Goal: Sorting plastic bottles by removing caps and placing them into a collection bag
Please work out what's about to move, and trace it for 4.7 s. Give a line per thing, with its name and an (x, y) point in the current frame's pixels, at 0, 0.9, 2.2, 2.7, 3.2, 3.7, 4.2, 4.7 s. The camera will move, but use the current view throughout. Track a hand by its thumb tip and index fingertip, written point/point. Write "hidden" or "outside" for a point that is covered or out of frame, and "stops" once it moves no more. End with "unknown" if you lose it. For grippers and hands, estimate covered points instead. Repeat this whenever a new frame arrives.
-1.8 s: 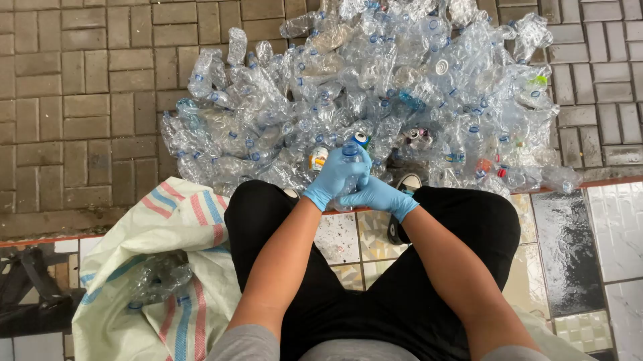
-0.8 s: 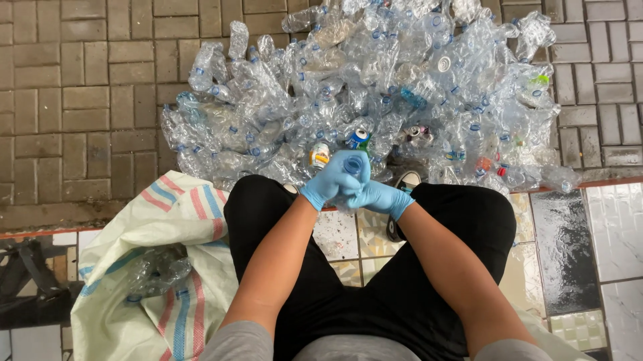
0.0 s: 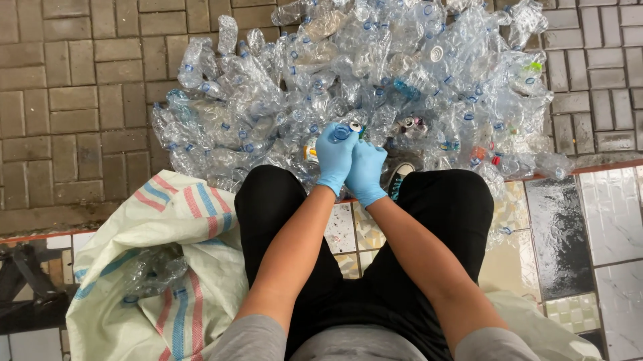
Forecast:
clear plastic bottle with blue neck ring: (345, 143) (341, 160) (337, 157) (337, 144) (323, 154) (129, 244) (113, 298) (151, 273)
left hand: (357, 134)/(350, 135) (359, 152)/(355, 149) (351, 136)/(347, 136) (347, 127)/(342, 127) (337, 137)/(329, 138) (134, 257)/(92, 253) (108, 323)/(75, 318) (158, 296)/(120, 273)
right hand: (348, 153)/(350, 153) (347, 187)/(342, 180) (334, 185)/(328, 161) (327, 166)/(340, 156) (335, 169)/(338, 135) (335, 201)/(332, 188) (342, 208)/(343, 193) (342, 209)/(345, 195)

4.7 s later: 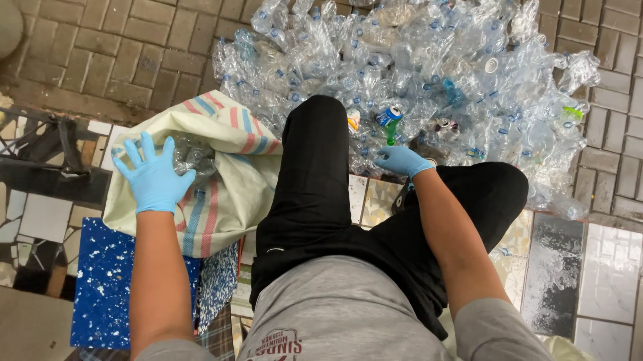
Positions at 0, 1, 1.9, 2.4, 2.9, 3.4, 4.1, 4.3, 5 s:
large clear plastic bottle with blue neck ring: hidden hidden (422, 115) (407, 111) (426, 47) (424, 61) (432, 37) (435, 32) (441, 57)
left hand: (193, 175)/(170, 141) (305, 100)/(297, 58) (405, 79)/(406, 58) (399, 86)/(397, 69) (425, 62)/(403, 61) (425, 45)/(427, 50) (428, 41)/(417, 56) (428, 48)/(418, 57) (436, 89)/(429, 73)
right hand: (373, 161)/(378, 153) (379, 163)/(385, 159) (417, 127)/(427, 138) (402, 114)/(404, 115) (438, 45)/(436, 50) (451, 72)/(462, 30) (418, 68)/(413, 80) (429, 50)/(429, 60) (473, 36)/(463, 39)

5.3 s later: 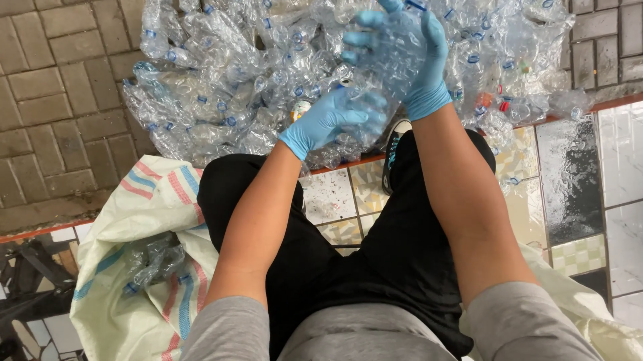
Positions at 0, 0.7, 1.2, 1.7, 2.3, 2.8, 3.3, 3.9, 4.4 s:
large clear plastic bottle with blue neck ring: (388, 68) (367, 90) (349, 83) (371, 113) (365, 79) (352, 75) (340, 83) (364, 122) (359, 96)
left hand: (368, 116)/(380, 84) (382, 126)/(373, 137) (369, 98)/(364, 119) (373, 141)/(383, 165) (387, 104)/(387, 95) (348, 97)/(352, 102) (356, 94)/(356, 105) (360, 134)/(369, 166) (364, 116)/(364, 95)
right hand: (428, 15)/(384, 8) (342, 78)/(340, 67) (353, 48)/(338, 37) (387, 87)/(347, 83) (352, 62)/(354, 44) (337, 62)/(346, 47) (328, 64)/(330, 56) (356, 106)/(359, 94) (341, 79)/(346, 73)

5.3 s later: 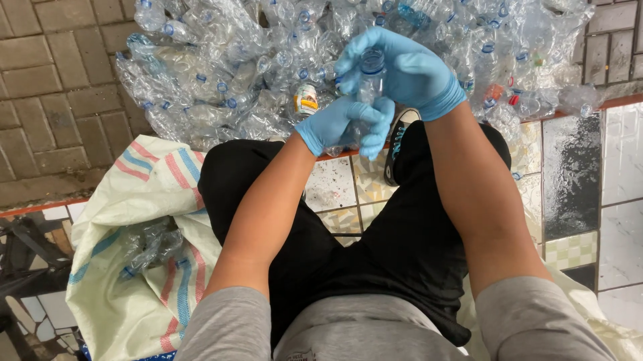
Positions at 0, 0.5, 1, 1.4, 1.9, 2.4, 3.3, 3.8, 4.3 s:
large clear plastic bottle with blue neck ring: (370, 98) (371, 110) (358, 88) (348, 85) (373, 80) (365, 77) (358, 67) (213, 116) (62, 344)
left hand: (382, 120)/(377, 125) (375, 132)/(391, 136) (378, 109)/(373, 104) (374, 99)/(371, 98) (388, 115)/(388, 71) (381, 102)/(366, 55) (341, 84)/(345, 78) (250, 125)/(239, 101) (76, 331)/(46, 329)
right hand: (398, 62)/(356, 56) (370, 87)/(373, 85) (337, 74)/(342, 69) (337, 72)/(335, 69) (355, 51)/(361, 45) (356, 55)/(356, 48) (360, 52)/(365, 46) (387, 19)/(379, 7) (359, 81)/(349, 72)

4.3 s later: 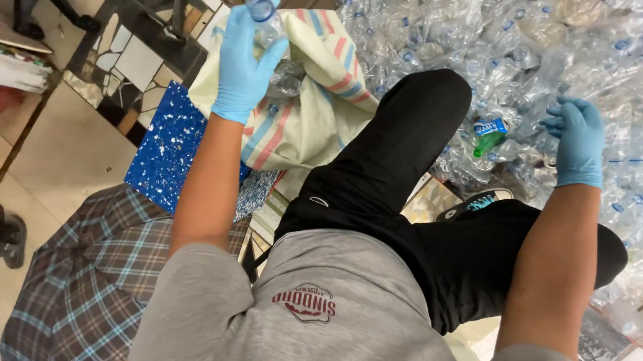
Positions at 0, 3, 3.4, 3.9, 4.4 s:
small clear plastic bottle with blue neck ring: (525, 308) (525, 308) (525, 308) (505, 312) (573, 319)
right hand: (565, 110)/(561, 99) (617, 277)/(620, 273) (502, 321)/(512, 341) (475, 287)/(470, 316) (528, 288)/(528, 303)

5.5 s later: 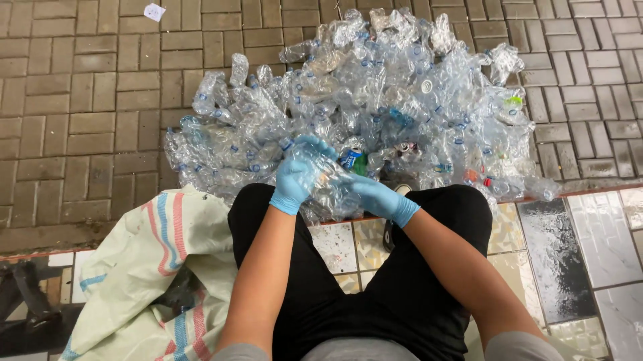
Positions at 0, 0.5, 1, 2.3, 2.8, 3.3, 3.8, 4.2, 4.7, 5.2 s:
crumpled clear plastic bottle with blue neck ring: (320, 166) (340, 181) (337, 172) (345, 176) (363, 185) (351, 165) (355, 188) (366, 180) (357, 170) (357, 156)
left hand: (309, 166)/(316, 141) (353, 161)/(352, 152) (348, 162)/(342, 155) (358, 166)/(359, 157) (386, 170)/(384, 167) (370, 151)/(362, 148) (380, 182)/(378, 178) (393, 169)/(386, 170) (380, 162)/(377, 165) (366, 143)/(366, 148)
right hand: (347, 192)/(337, 176) (333, 204)/(330, 204) (337, 188)/(345, 182) (354, 200)/(338, 178) (348, 216)/(341, 199) (334, 191)/(341, 170) (350, 210)/(340, 188) (349, 201)/(349, 192) (344, 187)/(356, 181) (356, 167)/(365, 166)

